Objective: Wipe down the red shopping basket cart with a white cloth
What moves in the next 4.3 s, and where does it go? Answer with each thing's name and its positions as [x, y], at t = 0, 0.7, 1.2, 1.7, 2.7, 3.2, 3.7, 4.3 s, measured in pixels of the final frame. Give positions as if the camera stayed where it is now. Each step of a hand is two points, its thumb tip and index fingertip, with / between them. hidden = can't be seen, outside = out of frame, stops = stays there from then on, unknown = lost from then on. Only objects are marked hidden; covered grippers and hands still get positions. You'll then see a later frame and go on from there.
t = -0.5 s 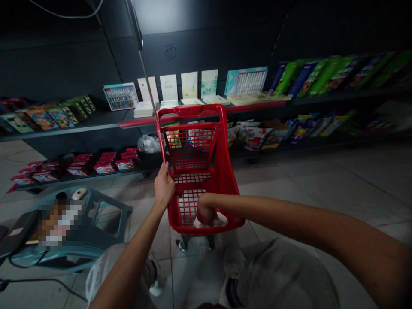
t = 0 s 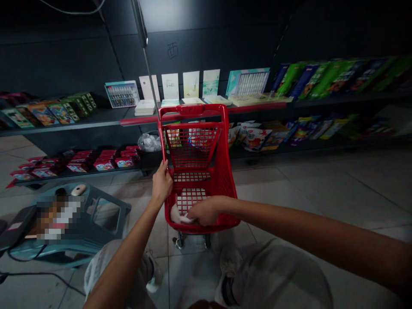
red shopping basket cart: [195, 173] [195, 175] [193, 167] [194, 163] [200, 155] stops
white cloth: [182, 216] [214, 172] [206, 169] [190, 186] [207, 177] [205, 180] [207, 189] [196, 189]
left hand: [167, 172]/[170, 159] [168, 170]/[171, 157] [200, 190]/[198, 184] [197, 198]/[195, 196] [187, 178]/[182, 191] [183, 179]/[175, 192] [183, 180]/[175, 191] [177, 181]/[171, 189]
right hand: [194, 227]/[194, 222] [217, 164]/[217, 165] [211, 166]/[215, 162] [193, 188]/[195, 190] [202, 189]/[198, 175] [211, 180]/[207, 178] [207, 186]/[206, 184] [206, 180]/[204, 181]

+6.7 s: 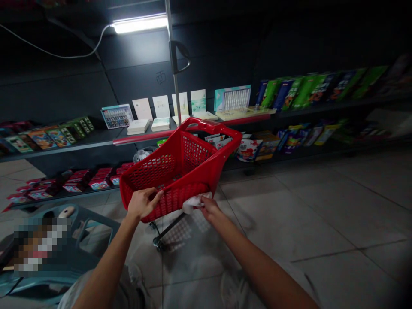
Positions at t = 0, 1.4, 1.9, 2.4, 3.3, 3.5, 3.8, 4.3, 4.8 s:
red shopping basket cart: [178, 173] [174, 182] [166, 180] [162, 182] [154, 179] [153, 179] [154, 177] [155, 188] [147, 192]
white cloth: [195, 203] hidden hidden [174, 178] [174, 187] [168, 190] [171, 192] [187, 165] [192, 168]
left hand: [160, 193]/[157, 199] [167, 188]/[171, 195] [156, 188]/[157, 197] [147, 187]/[154, 192] [170, 203]/[172, 189] [163, 199]/[163, 186] [156, 197]/[163, 194] [117, 199]/[125, 210] [94, 197]/[98, 207]

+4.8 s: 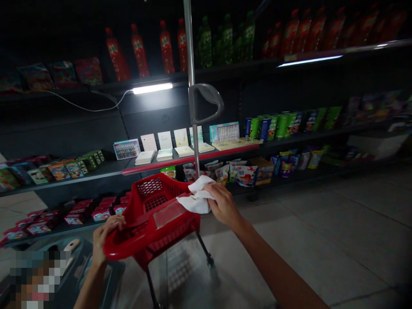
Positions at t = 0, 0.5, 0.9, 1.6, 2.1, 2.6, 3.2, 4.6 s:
red shopping basket cart: [160, 218] [162, 218] [165, 216] [165, 212] [161, 213] [162, 209] [161, 208] [167, 202]
white cloth: [198, 195] [193, 197] [242, 199] [198, 166] [174, 204] [160, 208] [197, 188] [183, 208]
left hand: [117, 222]/[118, 232] [126, 227]/[131, 214] [166, 237]/[172, 220] [148, 225]/[156, 220] [126, 215]/[137, 211] [152, 230]/[158, 225] [145, 224]/[151, 210] [145, 220]/[153, 203]
right hand: [208, 196]/[200, 193] [206, 187]/[199, 185] [244, 188]/[243, 189] [215, 155]/[200, 152] [184, 208]/[182, 195] [168, 220]/[158, 211] [200, 194]/[194, 188] [171, 218]/[168, 219]

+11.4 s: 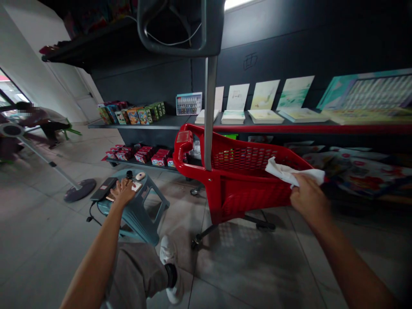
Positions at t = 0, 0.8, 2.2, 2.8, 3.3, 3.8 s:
red shopping basket cart: [241, 175] [229, 171] [220, 168] [216, 165] [216, 166] [212, 166]
white cloth: [293, 173] [282, 177] [386, 187] [284, 188] [301, 186] [285, 199]
left hand: [133, 191]/[135, 186] [237, 183]/[238, 174] [230, 181]/[227, 173] [236, 192]/[237, 185] [235, 190]/[229, 188] [231, 188]/[225, 188]
right hand: [295, 184]/[288, 173] [298, 185]/[285, 173] [393, 191]/[377, 188] [295, 203]/[278, 189] [329, 194]/[317, 186] [277, 221]/[266, 201]

